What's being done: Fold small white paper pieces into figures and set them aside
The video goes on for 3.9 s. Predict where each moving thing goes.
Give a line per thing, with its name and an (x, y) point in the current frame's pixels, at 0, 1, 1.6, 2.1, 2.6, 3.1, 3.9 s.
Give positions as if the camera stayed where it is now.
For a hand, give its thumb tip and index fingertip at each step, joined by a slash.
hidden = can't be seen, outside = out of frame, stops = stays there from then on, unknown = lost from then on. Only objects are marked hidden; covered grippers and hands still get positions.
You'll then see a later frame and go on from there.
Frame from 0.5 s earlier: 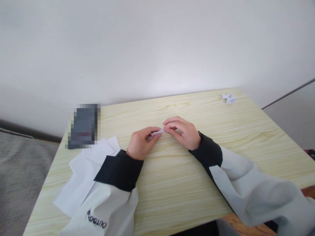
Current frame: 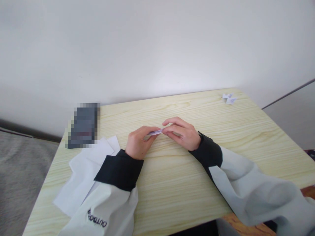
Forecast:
left hand: (159, 134)/(160, 130) (162, 134)/(163, 133) (162, 132)/(162, 132) (162, 135)/(162, 135) stops

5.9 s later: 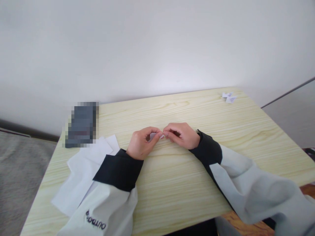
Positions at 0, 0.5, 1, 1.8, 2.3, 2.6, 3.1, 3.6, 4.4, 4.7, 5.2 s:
small folded white paper piece: (157, 136) (157, 131) (160, 125) (161, 124) (159, 126) (158, 126) (160, 133) (163, 127) stops
left hand: (162, 134)/(161, 135) (160, 131)/(159, 129) (156, 129)/(155, 125) (154, 125)/(152, 122) (154, 125)/(155, 124) (156, 127)/(153, 121) (159, 129)/(157, 127) (159, 131)/(157, 130) (158, 130)/(159, 130) stops
right hand: (165, 134)/(165, 138) (166, 130)/(166, 133) (168, 126)/(166, 125) (169, 126)/(167, 127) (169, 129)/(165, 129) (169, 132)/(163, 131) (167, 129)/(167, 128) (168, 129)/(167, 127) (167, 130)/(164, 128) (167, 129)/(167, 126) (166, 131)/(162, 129)

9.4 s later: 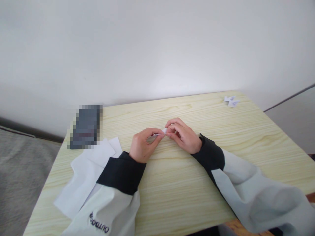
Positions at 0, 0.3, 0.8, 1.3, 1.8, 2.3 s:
small folded white paper piece: (163, 132) (163, 132) (162, 134) (161, 139) (161, 142) (161, 143)

